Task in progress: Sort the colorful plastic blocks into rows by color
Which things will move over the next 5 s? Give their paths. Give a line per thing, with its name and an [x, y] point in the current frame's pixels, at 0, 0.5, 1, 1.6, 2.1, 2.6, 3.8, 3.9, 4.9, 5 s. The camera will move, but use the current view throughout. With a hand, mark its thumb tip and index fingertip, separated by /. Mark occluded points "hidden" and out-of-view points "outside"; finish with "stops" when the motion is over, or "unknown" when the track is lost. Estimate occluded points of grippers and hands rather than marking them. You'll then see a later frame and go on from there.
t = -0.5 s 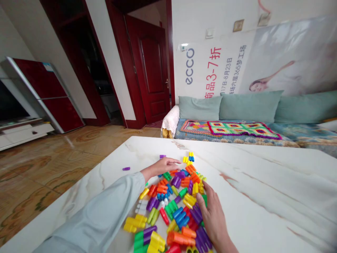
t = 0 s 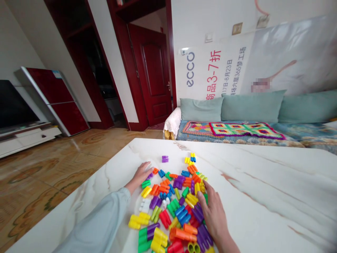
pile of colorful plastic blocks: [173, 207] [176, 207] [182, 208] [178, 212] [174, 214] [177, 211] [181, 225] [180, 229] [179, 231] [180, 232]
left hand: [154, 169]/[152, 164] [171, 159]/[169, 154] [187, 156]/[186, 150] [186, 168]/[190, 168] [151, 172]/[150, 166] [174, 169]/[173, 161] outside/[167, 230] outside/[167, 230] outside/[166, 230] outside/[166, 229]

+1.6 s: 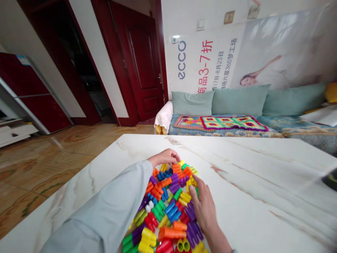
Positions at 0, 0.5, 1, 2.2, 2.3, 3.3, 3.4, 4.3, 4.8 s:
pile of colorful plastic blocks: [168, 208] [164, 210] [167, 207] [170, 224] [168, 231] [166, 238] [166, 239] [166, 235] [166, 230]
left hand: [177, 163]/[181, 163] [140, 170]/[139, 163] [165, 165]/[164, 156] outside/[156, 229] outside/[156, 229] outside/[155, 229] outside/[155, 229] outside/[156, 230] outside/[157, 231]

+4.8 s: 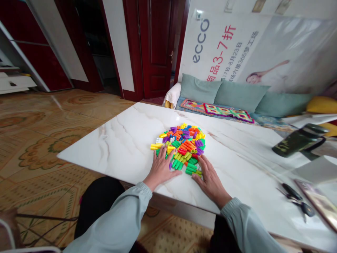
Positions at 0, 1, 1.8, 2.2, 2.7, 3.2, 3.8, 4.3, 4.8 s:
pile of colorful plastic blocks: [183, 146] [185, 142] [182, 138] [181, 139] [186, 137] stops
orange plastic block: hidden [181, 140] [181, 140] [181, 140] [181, 140] [179, 136] [181, 134] [179, 130] [176, 130]
orange plastic block: hidden [187, 144] [187, 144] [187, 144] [187, 144] [185, 139] [189, 136] [194, 134] [201, 134]
left hand: [181, 173]/[175, 149] [170, 138]/[164, 134] [172, 128]/[171, 126] [173, 130]/[171, 127] [170, 124]/[170, 125] [182, 140]/[183, 136] [181, 135]/[180, 133] [181, 132]/[181, 130] [180, 130]/[178, 132]
right hand: [193, 174]/[197, 157] [199, 137]/[202, 134] [194, 122]/[191, 124] [199, 141]/[201, 137] [209, 135]/[202, 137] [200, 135]/[196, 135] [191, 137]/[191, 134] [193, 136]/[195, 132] [199, 135]/[201, 133]

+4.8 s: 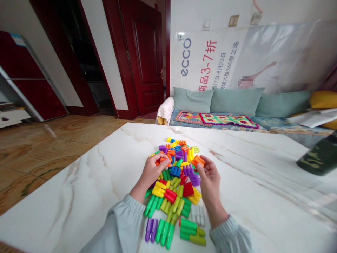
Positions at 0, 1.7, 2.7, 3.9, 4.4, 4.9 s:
pile of colorful plastic blocks: [173, 188] [173, 188] [169, 171] [171, 177] stops
left hand: [170, 160]/[169, 161] outside [214, 221]/[201, 209] [168, 157]/[167, 168] stops
right hand: [197, 164]/[199, 158] [225, 165]/[215, 165] [214, 163]/[204, 161] [192, 148]/[194, 147] [210, 162]/[206, 163] [199, 170]/[194, 162]

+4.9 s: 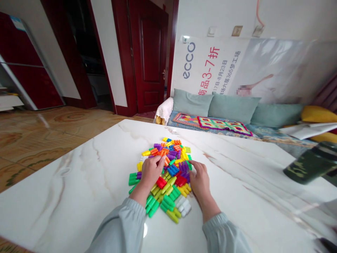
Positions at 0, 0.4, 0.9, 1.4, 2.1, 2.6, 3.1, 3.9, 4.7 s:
green plastic block: [190, 166] [191, 168] [194, 170] [201, 162] [196, 165] [193, 167] [193, 168] [202, 158] [199, 151]
right hand: [192, 171]/[188, 162] [191, 170]/[190, 165] [195, 172]/[193, 168] [199, 165]/[200, 163] [197, 168]/[196, 164] [196, 171]/[194, 166] [195, 171]/[194, 166] [203, 160]/[204, 158] [201, 154]/[202, 150]

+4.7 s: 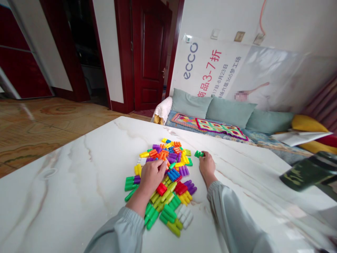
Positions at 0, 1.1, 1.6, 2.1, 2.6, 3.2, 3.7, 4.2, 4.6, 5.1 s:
green plastic block: hidden hidden [179, 169] [180, 168] [200, 166] [207, 158] [205, 156] [204, 155] [200, 156] [201, 157]
right hand: [202, 157]/[202, 153] [174, 156]/[173, 149] [180, 169]/[183, 162] [180, 169]/[181, 163] [202, 168]/[201, 163] [211, 160]/[209, 156] [206, 159]/[204, 151] [203, 157]/[199, 151] [199, 157]/[196, 155] [202, 161]/[198, 153]

